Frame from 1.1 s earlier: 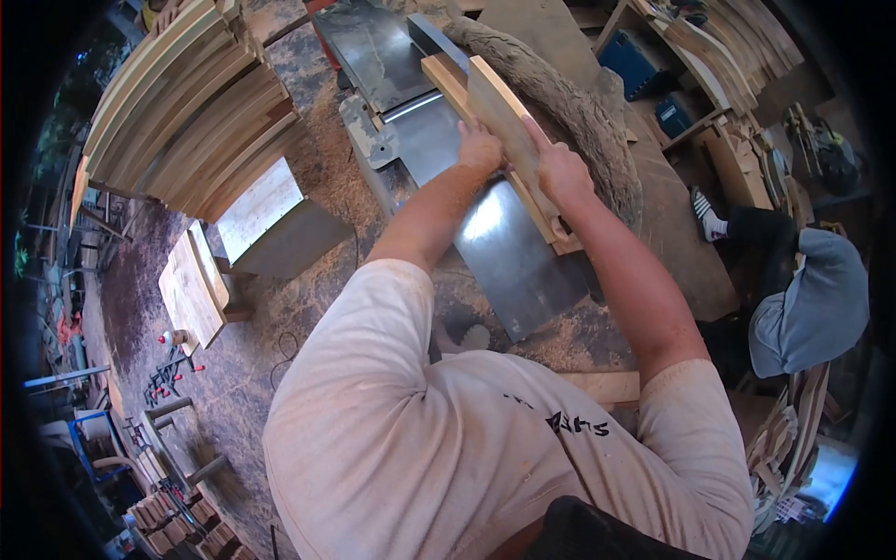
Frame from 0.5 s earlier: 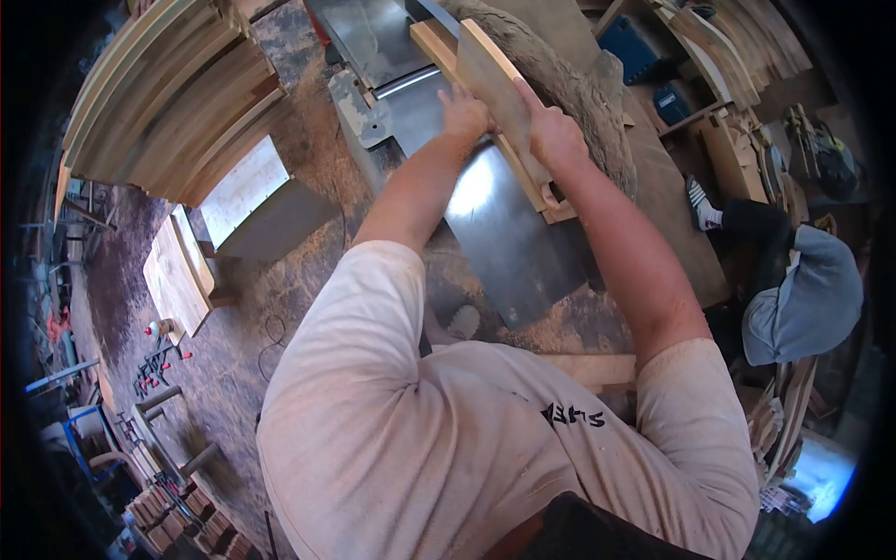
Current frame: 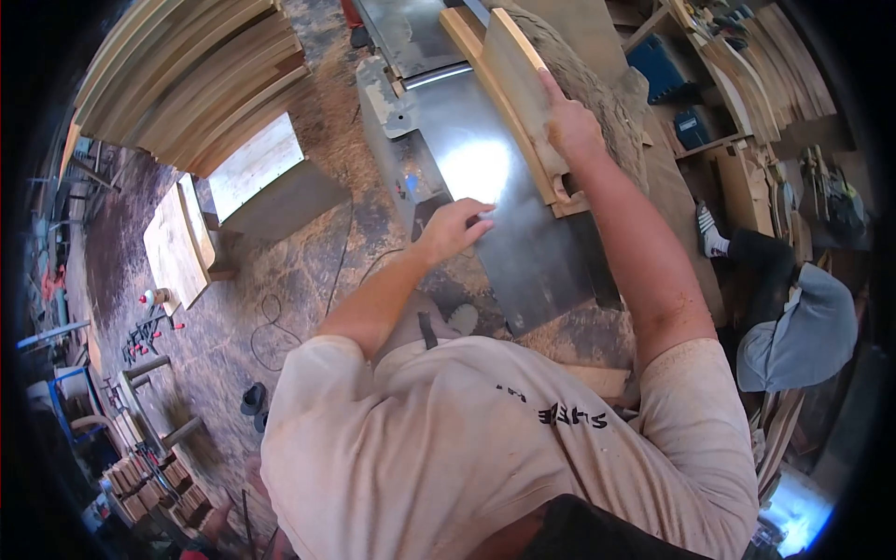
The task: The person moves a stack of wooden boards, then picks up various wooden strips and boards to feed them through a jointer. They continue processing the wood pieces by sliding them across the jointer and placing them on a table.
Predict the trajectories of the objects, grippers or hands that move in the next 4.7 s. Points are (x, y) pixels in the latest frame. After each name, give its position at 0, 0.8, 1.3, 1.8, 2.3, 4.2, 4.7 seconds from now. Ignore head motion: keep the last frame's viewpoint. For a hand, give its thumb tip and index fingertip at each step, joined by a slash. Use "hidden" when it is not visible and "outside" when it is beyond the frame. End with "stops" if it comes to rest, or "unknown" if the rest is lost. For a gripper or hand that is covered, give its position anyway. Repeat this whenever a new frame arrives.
wide wooden push jig with a handle hole: (526, 98) (503, 60) (487, 43) (476, 31) (467, 14) outside outside
narrow curved wooden strip: (501, 102) (472, 63) (461, 55) (447, 46) (438, 31) outside outside
left hand: (489, 225)/(489, 208) (382, 288)/(375, 283) (387, 275)/(381, 272) (391, 259)/(386, 257) (398, 249)/(393, 247) (383, 221)/(381, 211) (269, 124)/(265, 116)
right hand: (562, 116)/(544, 74) (531, 75)/(516, 33) (513, 56)/(499, 11) (494, 36)/outside (478, 14)/outside outside outside

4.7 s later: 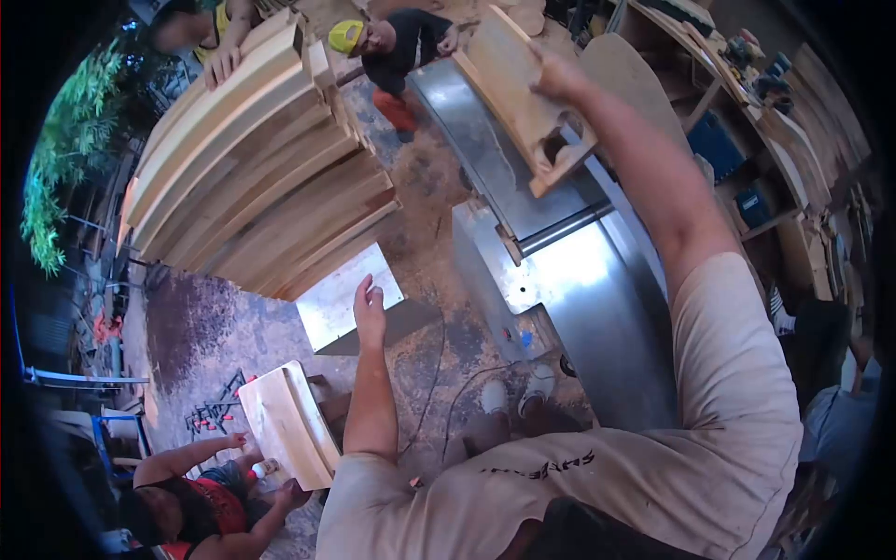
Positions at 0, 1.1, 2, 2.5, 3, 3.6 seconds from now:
wide wooden push jig with a handle hole: (521, 87) (609, 192) (638, 378) (595, 412) hidden hidden
narrow curved wooden strip: (493, 108) (448, 115) (335, 436) (318, 508) (336, 500) (310, 519)
left hand: (379, 290)/(371, 277) (473, 138)/(445, 123) (373, 459)/(350, 436) (367, 524)/(348, 510) (379, 525)/(367, 515) (356, 533)/(348, 524)
right hand: (530, 89)/(525, 46) (651, 261)/(667, 191) (653, 412)/(659, 401) (574, 422)/(586, 415) (344, 493)/(340, 477) outside

